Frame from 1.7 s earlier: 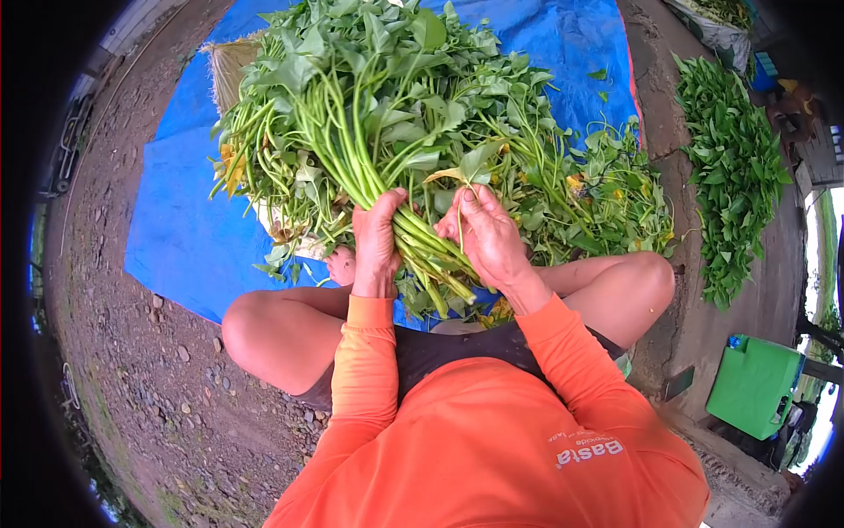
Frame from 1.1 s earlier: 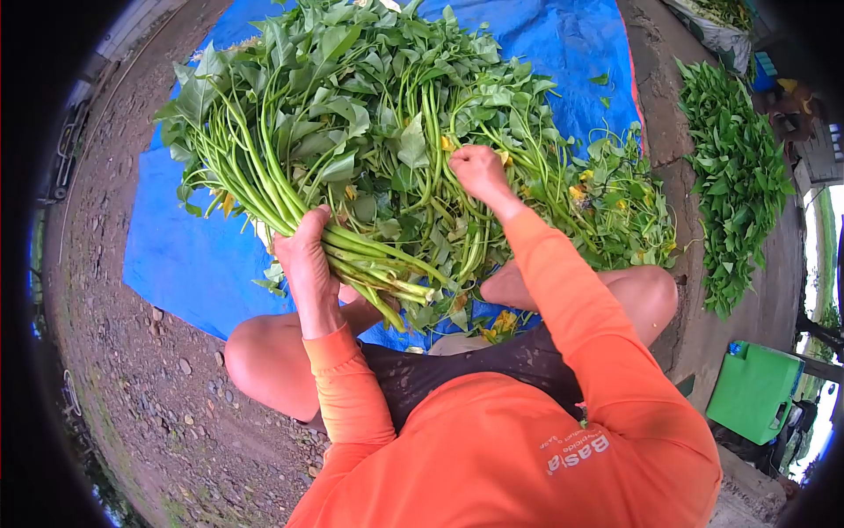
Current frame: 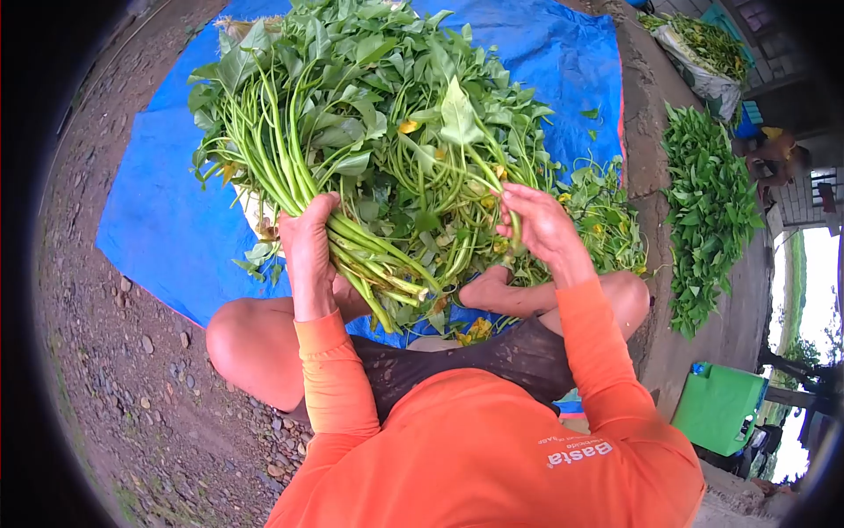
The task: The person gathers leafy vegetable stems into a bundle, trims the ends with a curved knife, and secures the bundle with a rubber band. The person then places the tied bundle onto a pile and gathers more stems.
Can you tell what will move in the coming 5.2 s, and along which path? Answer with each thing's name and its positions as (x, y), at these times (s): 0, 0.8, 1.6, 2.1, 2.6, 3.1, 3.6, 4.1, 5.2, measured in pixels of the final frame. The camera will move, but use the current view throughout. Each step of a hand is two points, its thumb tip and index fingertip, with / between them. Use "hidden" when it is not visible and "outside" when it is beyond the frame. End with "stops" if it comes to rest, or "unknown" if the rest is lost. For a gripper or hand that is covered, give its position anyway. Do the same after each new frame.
bundle of leafy green stems: (293, 185) (355, 174) (388, 189) (394, 189) (406, 194) (398, 202) (400, 200) (405, 196) (312, 189)
branched leafy stem: (491, 178) (579, 124) hidden hidden hidden hidden hidden hidden hidden
left hand: (331, 194)/(328, 195) (391, 211)/(380, 202) (407, 206)/(400, 205) (426, 217)/(423, 217) (438, 214)/(429, 208) (424, 214)/(423, 215) (433, 231)/(422, 220) (437, 236)/(424, 221) (349, 217)/(348, 214)
right hand: (511, 201)/(500, 197) (618, 183)/(588, 183) (445, 252)/(439, 255) (449, 288)/(450, 280) (438, 253)/(447, 236) (445, 240)/(439, 229) (470, 236)/(467, 219) (440, 144)/(439, 141) (457, 119)/(457, 114)

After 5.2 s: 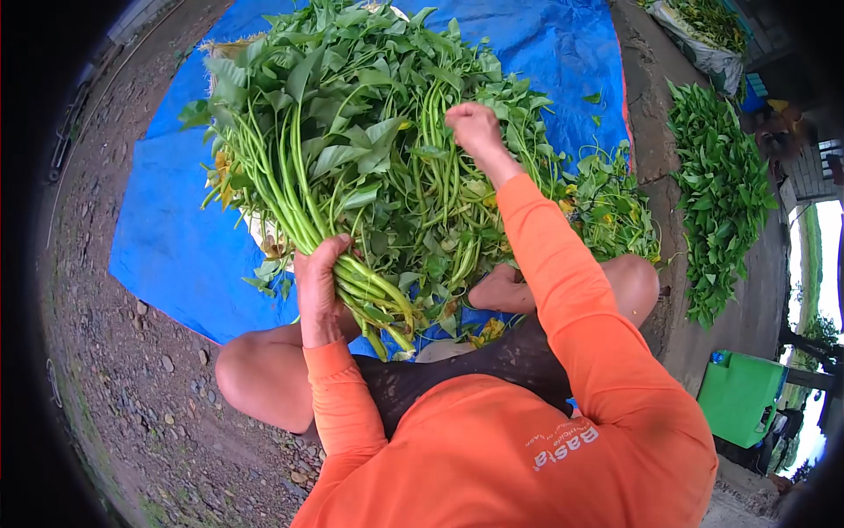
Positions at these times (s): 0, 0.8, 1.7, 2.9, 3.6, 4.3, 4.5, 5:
bundle of leafy green stems: (301, 211) (326, 197) (355, 212) (337, 210) (353, 208) (357, 206) (352, 204) (319, 204)
left hand: (340, 236)/(340, 232) (370, 230)/(360, 221) (383, 222)/(395, 217) (374, 227)/(368, 224) (382, 223)/(380, 219) (387, 224)/(394, 227) (381, 219)/(387, 221) (352, 218)/(354, 224)
right hand: (447, 119)/(447, 114) (503, 80)/(498, 64) (397, 225)/(395, 219) (477, 182)/(471, 181) (404, 243)/(404, 236) (392, 238)/(393, 235) (388, 240)/(390, 234) (537, 189)/(538, 182)

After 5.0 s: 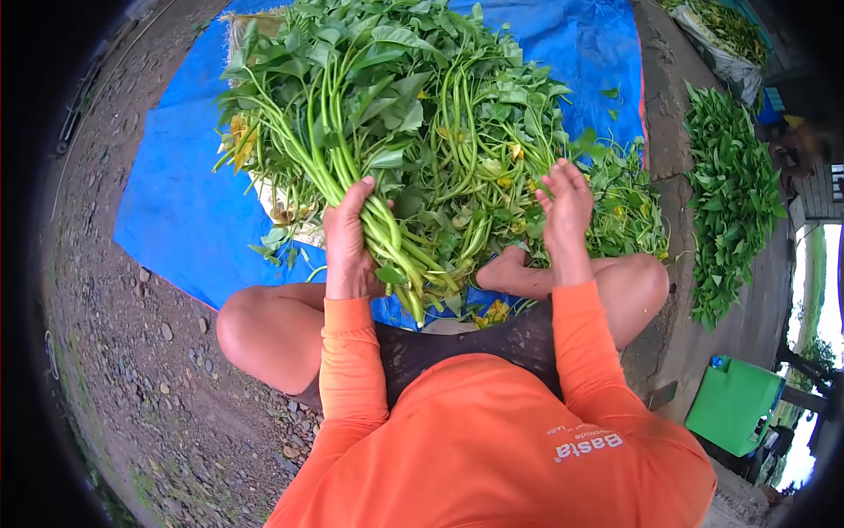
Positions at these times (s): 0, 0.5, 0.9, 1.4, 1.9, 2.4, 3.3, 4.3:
bundle of leafy green stems: (336, 165) (325, 160) (334, 166) (350, 163) (385, 181) (388, 189) (390, 175) (344, 171)
long leafy stem: hidden (459, 114) (519, 107) (524, 64) (407, 173) hidden hidden hidden
left hand: (369, 181)/(370, 187) (358, 175)/(363, 179) (362, 177)/(367, 182) (382, 180)/(384, 183) (400, 192)/(409, 194) (417, 209)/(410, 200) (426, 225)/(414, 214) (376, 192)/(373, 197)
right hand: (554, 168)/(555, 163) (449, 131)/(453, 118) (519, 109)/(511, 102) (544, 144)/(549, 122) (443, 234)/(433, 228) (431, 253)/(426, 254) (397, 106)/(400, 112) (619, 96)/(620, 89)

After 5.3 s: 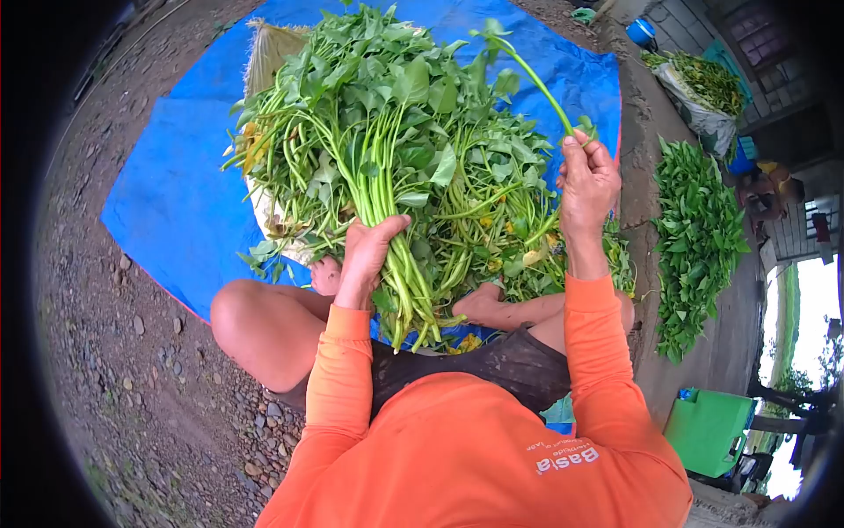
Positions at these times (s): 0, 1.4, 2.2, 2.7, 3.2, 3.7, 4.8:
bundle of leafy green stems: (374, 198) (348, 178) (373, 185) (374, 195) (385, 201) (382, 202) (358, 177)
long leafy stem: hidden (534, 216) (554, 202) (496, 128) (396, 183) hidden hidden
left hand: (406, 221)/(401, 221) (373, 200)/(368, 202) (398, 210)/(388, 210) (405, 217)/(397, 214) (396, 216)/(410, 212) (399, 210)/(405, 215) (386, 196)/(388, 196)
right hand: (569, 138)/(569, 132) (532, 226)/(539, 223) (562, 175)/(569, 163) (501, 169)/(505, 145) (405, 212)/(407, 209) (402, 230)/(400, 221) (458, 294)/(463, 305)

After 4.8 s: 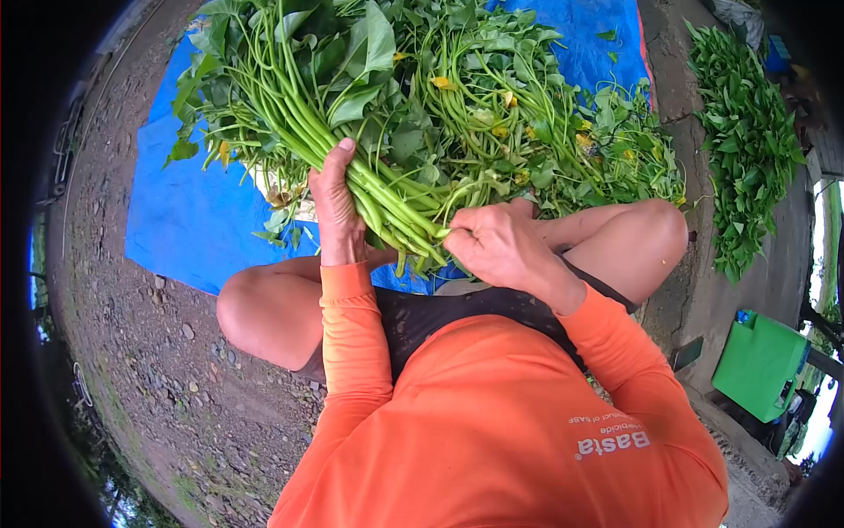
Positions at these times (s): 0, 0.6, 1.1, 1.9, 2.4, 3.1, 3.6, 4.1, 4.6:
bundle of leafy green stems: (310, 132) (299, 129) (299, 131) (337, 134) (313, 128) (334, 136) (273, 149) (309, 125) (310, 127)
curved leafy stem: hidden hidden hidden hidden hidden hidden hidden (503, 77) outside
left hand: (346, 140)/(354, 138) (323, 129)/(332, 131) (319, 132)/(327, 132) (343, 135)/(362, 134) (327, 129)/(341, 132) (357, 145)/(374, 141) (289, 144)/(297, 144) (335, 133)/(339, 141) (340, 137)/(340, 140)
right hand: (455, 235)/(468, 244) (464, 243)/(460, 236) (457, 258)/(461, 257) (464, 231)/(441, 225) (514, 225)/(514, 224) (432, 223)/(431, 218) (567, 138)/(562, 134) (530, 95)/(530, 89) (639, 4)/outside

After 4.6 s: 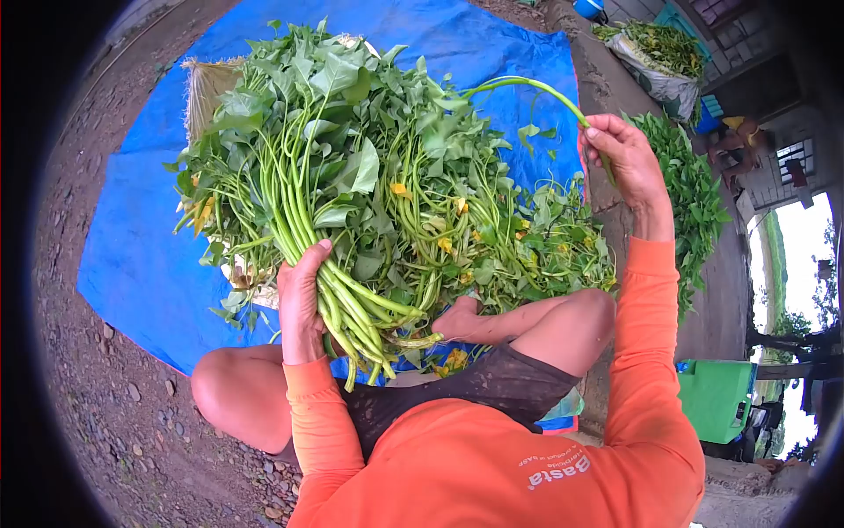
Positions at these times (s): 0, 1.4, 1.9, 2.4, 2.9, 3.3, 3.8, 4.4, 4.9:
bundle of leafy green stems: (298, 227) (401, 214) (382, 223) (369, 248) (406, 233) (439, 181) (520, 239) (437, 321) (432, 360)
short leafy stem: hidden hidden (391, 161) (562, 147) hidden hidden hidden hidden hidden
left hand: (326, 242)/(323, 244) (395, 267)/(354, 236) (386, 286)/(348, 247) (390, 279)/(373, 263) (431, 280)/(390, 244) (391, 225)/(388, 170) (428, 252)/(478, 209) (424, 376)/(421, 320) (415, 356)/(398, 342)
right hand: (587, 133)/(579, 126) (428, 280)/(422, 258) (367, 203)/(382, 222) (523, 168)/(524, 168) (427, 264)/(408, 250) (436, 256)/(413, 209) (502, 421)/(464, 405) (438, 338)/(441, 307) (464, 377)/(450, 353)

